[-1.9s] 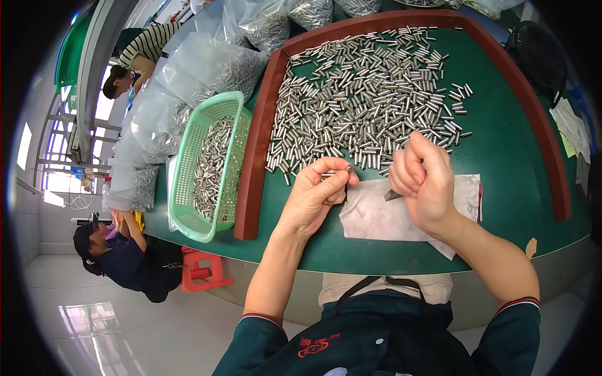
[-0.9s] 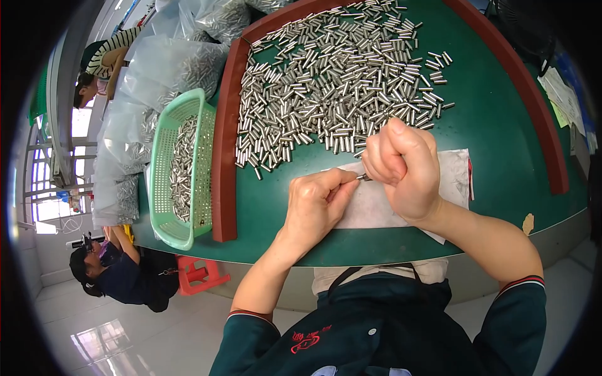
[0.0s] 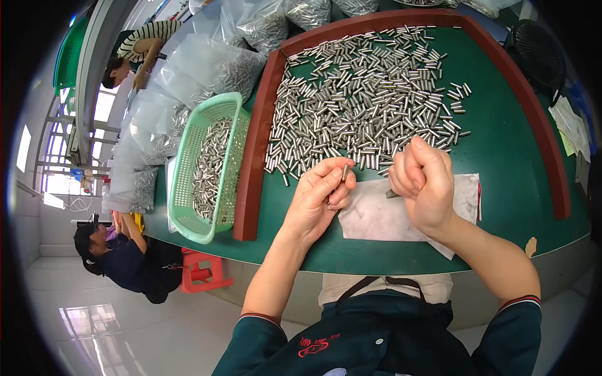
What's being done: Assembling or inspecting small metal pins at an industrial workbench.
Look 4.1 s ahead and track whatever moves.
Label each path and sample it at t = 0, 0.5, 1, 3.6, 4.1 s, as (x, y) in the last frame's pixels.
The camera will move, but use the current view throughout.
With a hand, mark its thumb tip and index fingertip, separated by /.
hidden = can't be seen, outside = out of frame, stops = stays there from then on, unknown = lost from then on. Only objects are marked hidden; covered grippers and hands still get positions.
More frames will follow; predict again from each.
left hand: (337, 171)/(349, 162) (313, 159)/(312, 156) (316, 159)/(309, 159) (334, 180)/(339, 178) (337, 176)/(341, 174)

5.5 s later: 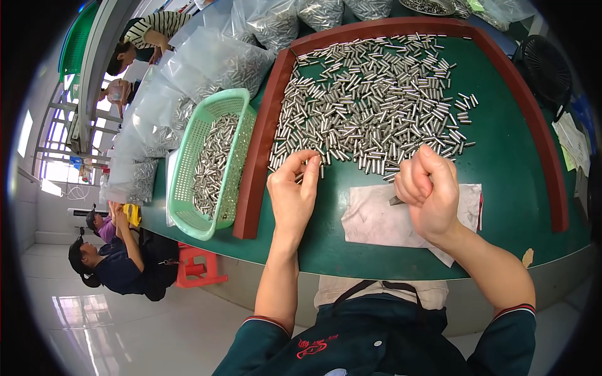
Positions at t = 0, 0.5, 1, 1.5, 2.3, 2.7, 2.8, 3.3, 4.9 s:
small steel pin: hidden (331, 178) (346, 185) (349, 184) (381, 204) (381, 204) (382, 204) (381, 203) hidden
left hand: (313, 157)/(312, 157) (323, 181)/(323, 173) (339, 185)/(341, 185) (339, 181)/(348, 181) (375, 209)/(367, 205) (373, 208)/(367, 206) (375, 208)/(366, 205) (375, 208)/(367, 207) (321, 155)/(325, 157)

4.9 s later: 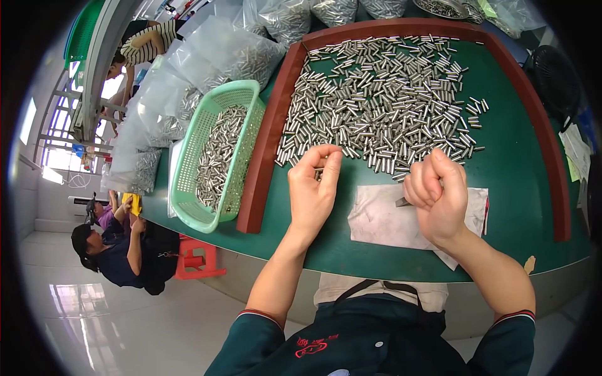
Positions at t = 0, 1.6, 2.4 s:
left hand: (331, 152)/(335, 154) (356, 173)/(351, 170) (354, 165)/(365, 168)

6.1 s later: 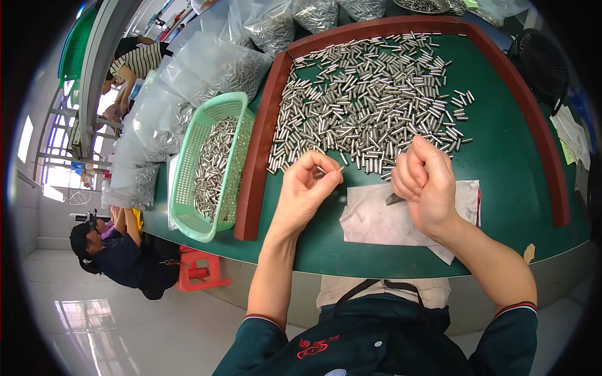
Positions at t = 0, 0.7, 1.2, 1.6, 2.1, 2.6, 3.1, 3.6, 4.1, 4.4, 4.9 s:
small steel pin: (340, 169) (359, 185) (373, 197) (381, 202) (381, 202) (326, 168) hidden hidden hidden hidden hidden

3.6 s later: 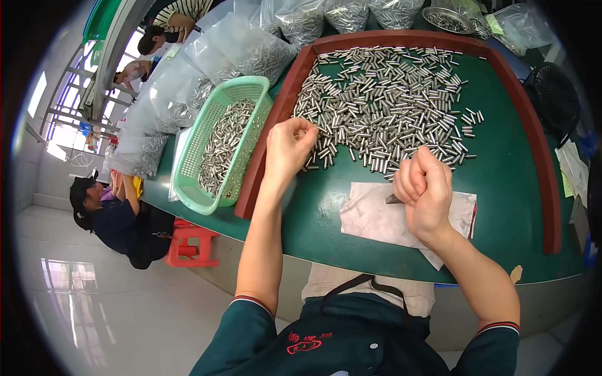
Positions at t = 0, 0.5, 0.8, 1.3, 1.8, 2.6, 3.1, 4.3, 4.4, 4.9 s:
metal scraper blade: (392, 199) (397, 199) (400, 198) (404, 198) (405, 191) (422, 176) (414, 178) hidden hidden (410, 179)
small steel pin: hidden hidden hidden hidden hidden hidden hidden (382, 148) (381, 147) (387, 182)
left hand: (311, 131)/(308, 132) (427, 26)/(424, 32) (442, 14)/(438, 13) (354, 36)/(349, 44) (256, 122)/(249, 101) (372, 161)/(371, 157) (377, 165)/(373, 156) (372, 149)/(377, 145) (371, 149)/(377, 145) (384, 187)/(384, 175)
right hand: (423, 150)/(423, 190) (411, 155)/(411, 194) (402, 159)/(403, 194) (425, 138)/(426, 176) (443, 128)/(443, 170) (481, 134)/(471, 179) (465, 138)/(457, 183) (430, 179)/(433, 203) (431, 179)/(433, 203) (460, 148)/(454, 193)

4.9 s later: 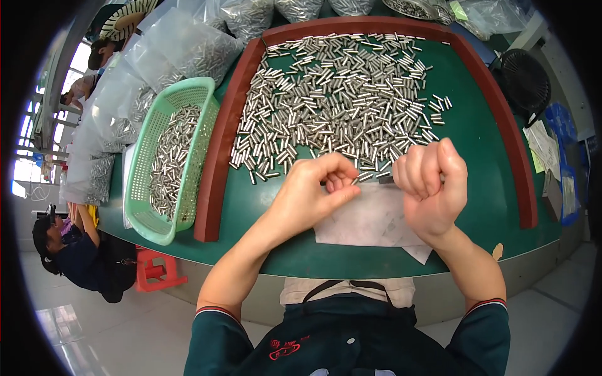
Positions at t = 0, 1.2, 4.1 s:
metal scraper blade: (386, 180) hidden (370, 195)
small steel pin: (355, 181) (356, 199) (337, 168)
left hand: (352, 187)/(350, 175) (348, 202)/(346, 198) (331, 167)/(337, 167)

